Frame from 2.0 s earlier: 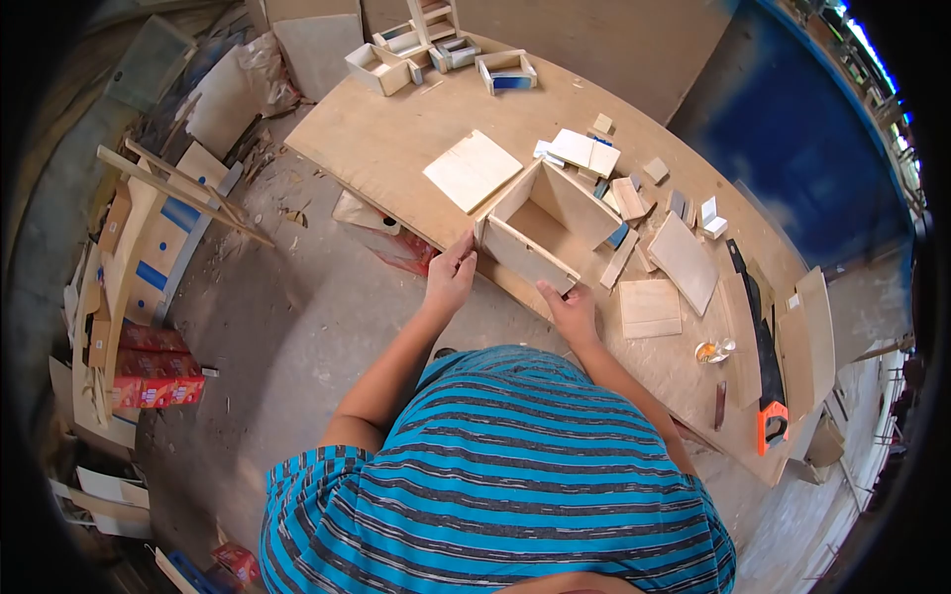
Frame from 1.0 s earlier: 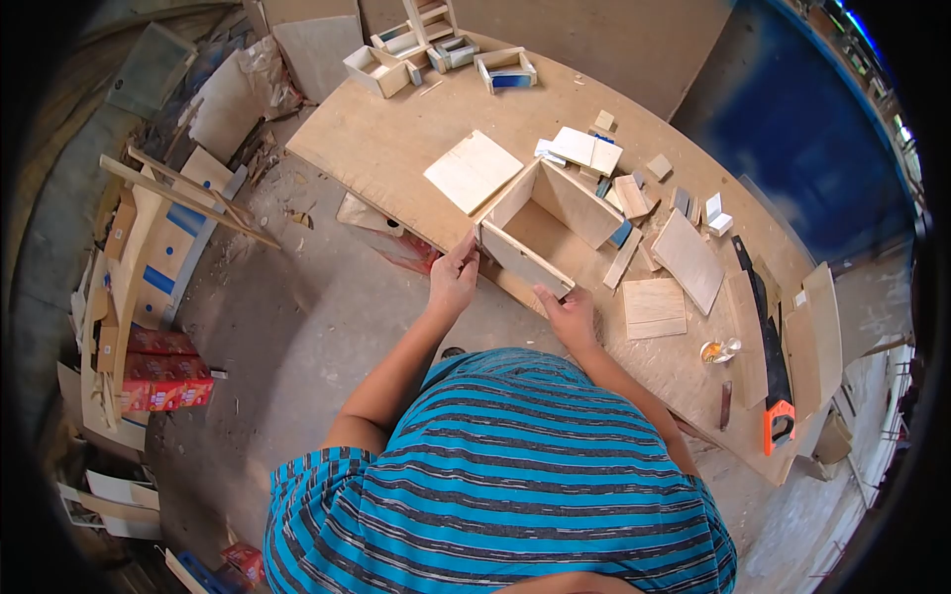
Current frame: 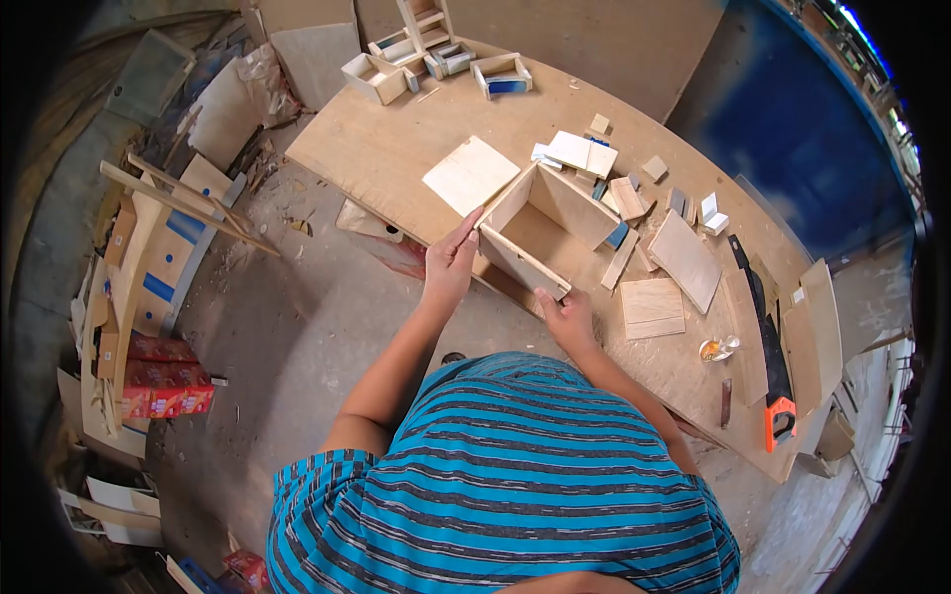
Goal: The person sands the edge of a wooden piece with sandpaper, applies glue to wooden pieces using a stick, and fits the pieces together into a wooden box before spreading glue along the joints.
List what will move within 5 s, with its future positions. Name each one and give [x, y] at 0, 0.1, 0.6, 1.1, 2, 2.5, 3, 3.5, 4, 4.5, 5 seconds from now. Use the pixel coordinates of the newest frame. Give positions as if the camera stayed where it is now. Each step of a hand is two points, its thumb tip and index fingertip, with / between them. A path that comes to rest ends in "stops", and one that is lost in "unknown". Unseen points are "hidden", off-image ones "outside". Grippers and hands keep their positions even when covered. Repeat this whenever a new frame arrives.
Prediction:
square plywood panel: [470, 175] [470, 175] [470, 175] [470, 175] [470, 175] [470, 175] [474, 170] [470, 177] [475, 183] [477, 182] [418, 157]
left hand: [472, 235]/[476, 214] [473, 236]/[478, 212] [474, 237]/[478, 212] [474, 253]/[475, 228] [473, 266]/[468, 230] [449, 258]/[448, 227] [464, 195]/[427, 161] [452, 192]/[428, 152] [463, 213]/[490, 148] [446, 213]/[496, 152] [411, 193]/[416, 123]
right hand: [539, 292]/[539, 277] [540, 292]/[540, 277] [538, 293]/[537, 278] [538, 293]/[538, 282] [544, 307]/[552, 272] [629, 300]/[627, 284] [581, 486]/[550, 485] [758, 318]/[753, 294] [690, 307]/[683, 290] [545, 583]/[494, 590] [517, 579]/[487, 557]

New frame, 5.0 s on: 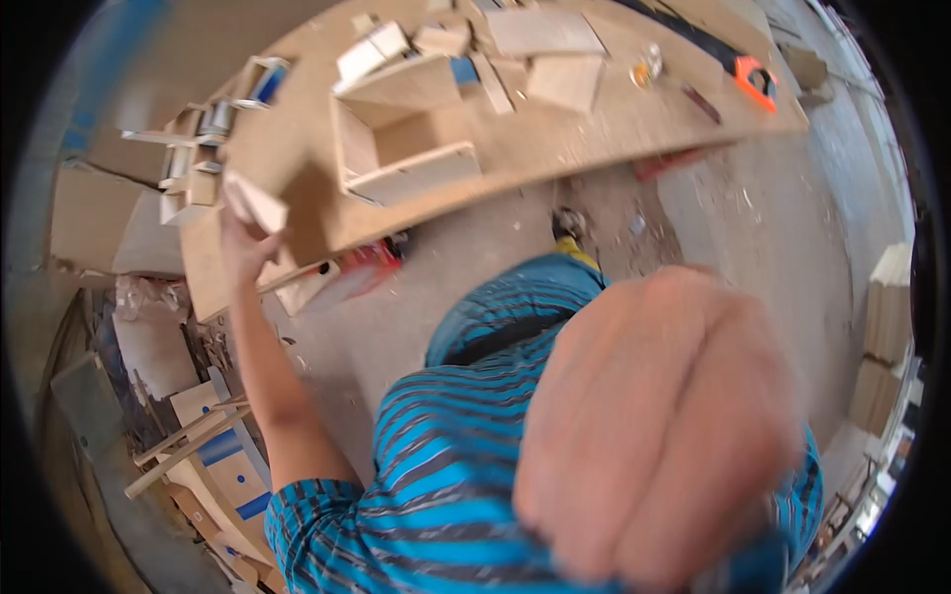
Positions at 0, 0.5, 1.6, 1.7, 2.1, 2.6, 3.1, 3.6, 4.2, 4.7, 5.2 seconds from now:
square plywood panel: [257, 205] [270, 319] [666, 76] [644, 78] [618, 121] [599, 75] [514, 92] [477, 107] [464, 109] stops
left hand: [286, 232]/[232, 187] [276, 344]/[232, 276] [702, 100]/[609, 16] [671, 68]/[587, 35] [603, 92]/[570, 80] [578, 139]/[578, 92] [411, 187]/[386, 149] [379, 205]/[334, 180] [390, 214]/[351, 181] stops
right hand: [701, 576]/[636, 543] outside/[636, 590] [643, 91]/[624, 105] [637, 110]/[619, 135] [647, 125]/[634, 134] [623, 70]/[609, 59] [528, 86]/[534, 78] [477, 113]/[482, 74] [447, 106]/[468, 75] stops

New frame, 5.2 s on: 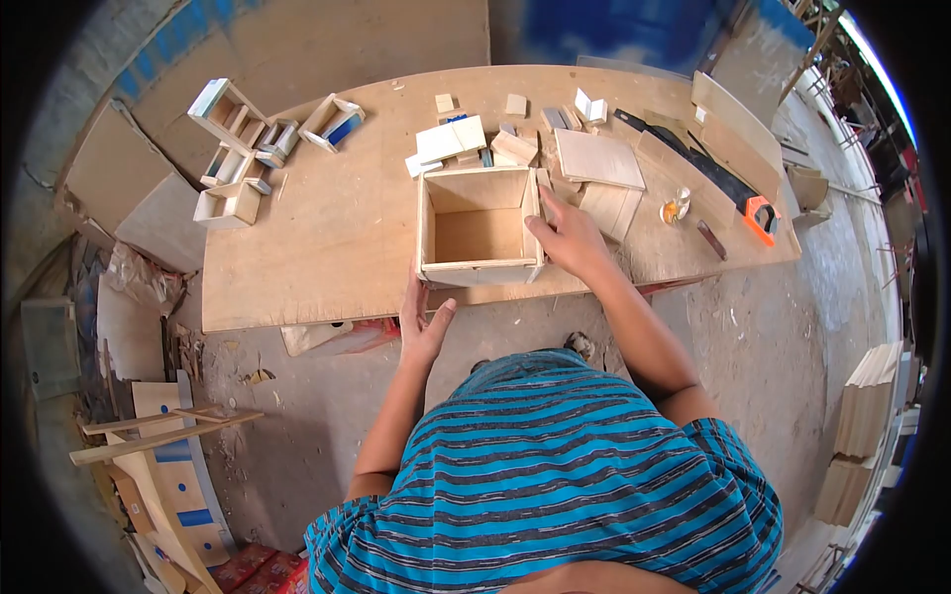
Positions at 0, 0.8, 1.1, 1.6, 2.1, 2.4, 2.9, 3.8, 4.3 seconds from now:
left hand: [451, 303]/[415, 260] [450, 304]/[416, 263] [452, 305]/[418, 261] [453, 304]/[417, 260] [445, 305]/[394, 255] [448, 306]/[404, 256] stops
right hand: [528, 220]/[545, 191] [529, 223]/[545, 192] [530, 223]/[543, 192] [529, 221]/[543, 188] [550, 221]/[558, 211] [548, 229]/[555, 210] [550, 227]/[557, 205] [542, 227]/[548, 200] [538, 222]/[540, 176]

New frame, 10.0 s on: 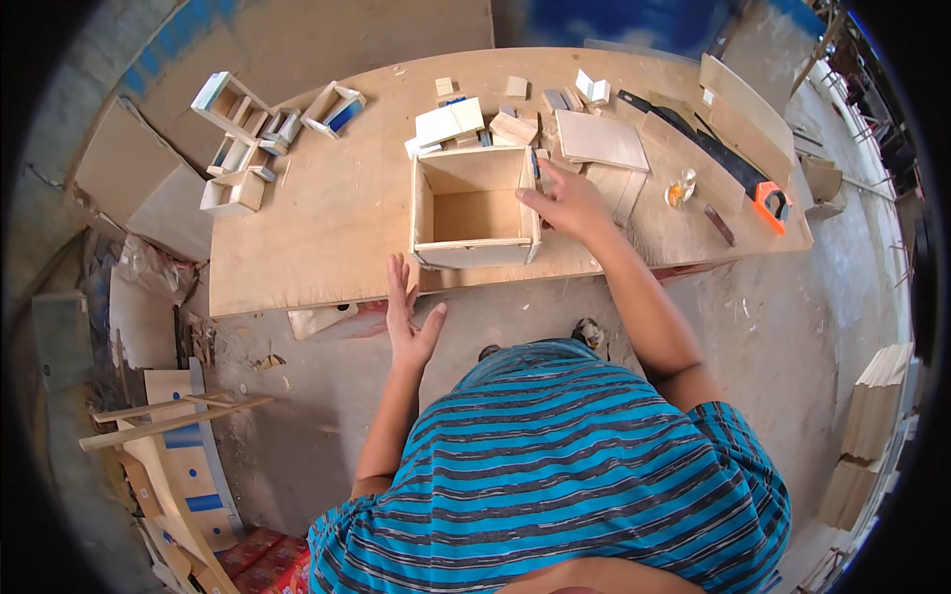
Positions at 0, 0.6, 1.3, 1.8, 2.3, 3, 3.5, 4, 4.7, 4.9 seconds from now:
square plywood panel: [529, 205] [602, 218] [666, 228] [624, 201] [560, 199] [527, 198] [525, 198] [526, 199] [536, 203] [562, 209]
left hand: [441, 307]/[390, 258] [582, 327]/[578, 290] [626, 243]/[647, 223] [541, 252]/[527, 211] [417, 270]/[382, 246] [440, 274]/[412, 238] stops
right hand: [524, 196]/[544, 168] [638, 216]/[623, 198] [710, 225]/[694, 194] [652, 222]/[658, 219] [576, 202]/[578, 204] [522, 199]/[542, 215] [532, 200]/[534, 208] [531, 177]/[538, 161] [540, 187]/[542, 175] [584, 191]/[581, 186]

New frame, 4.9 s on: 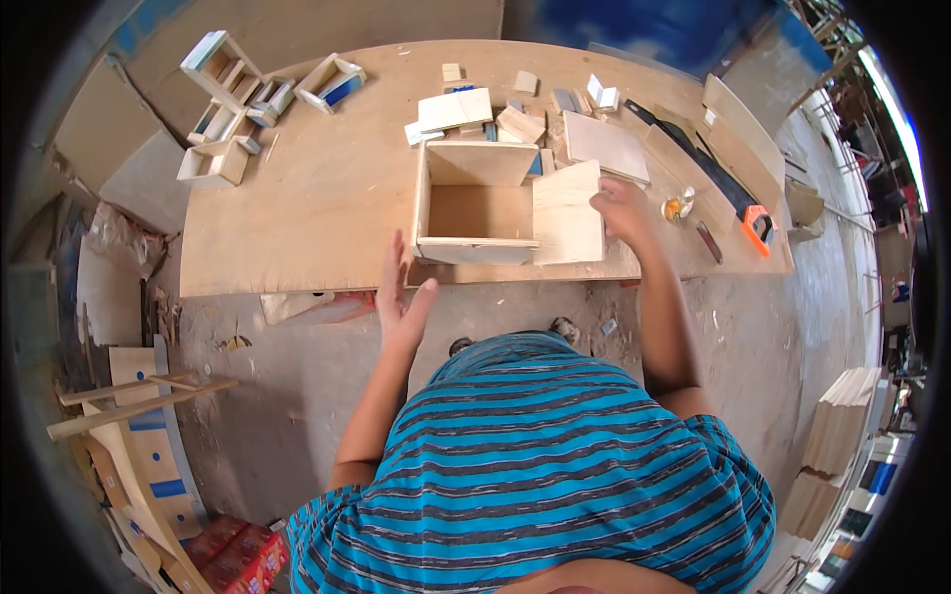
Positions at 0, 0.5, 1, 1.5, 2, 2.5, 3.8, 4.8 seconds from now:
square plywood panel: [568, 214] [585, 268] [657, 242] [691, 260] [679, 288] [695, 263] [688, 264] [751, 253]
thin glue applicator stick: hidden hidden hidden hidden hidden [705, 196] [725, 198] [775, 214]
left hand: [431, 282]/[396, 237] [558, 319]/[593, 275] [649, 265]/[647, 249] [691, 252]/[682, 224] [699, 300]/[665, 247] [716, 268]/[679, 213] [711, 263]/[671, 211] [769, 301]/[723, 196]
right hand: [593, 199]/[587, 192] [631, 300]/[624, 290] [698, 296]/[710, 267] [710, 291]/[712, 278] [719, 200]/[713, 180] [710, 194]/[704, 189] [733, 186]/[726, 185] [806, 209]/[794, 206]

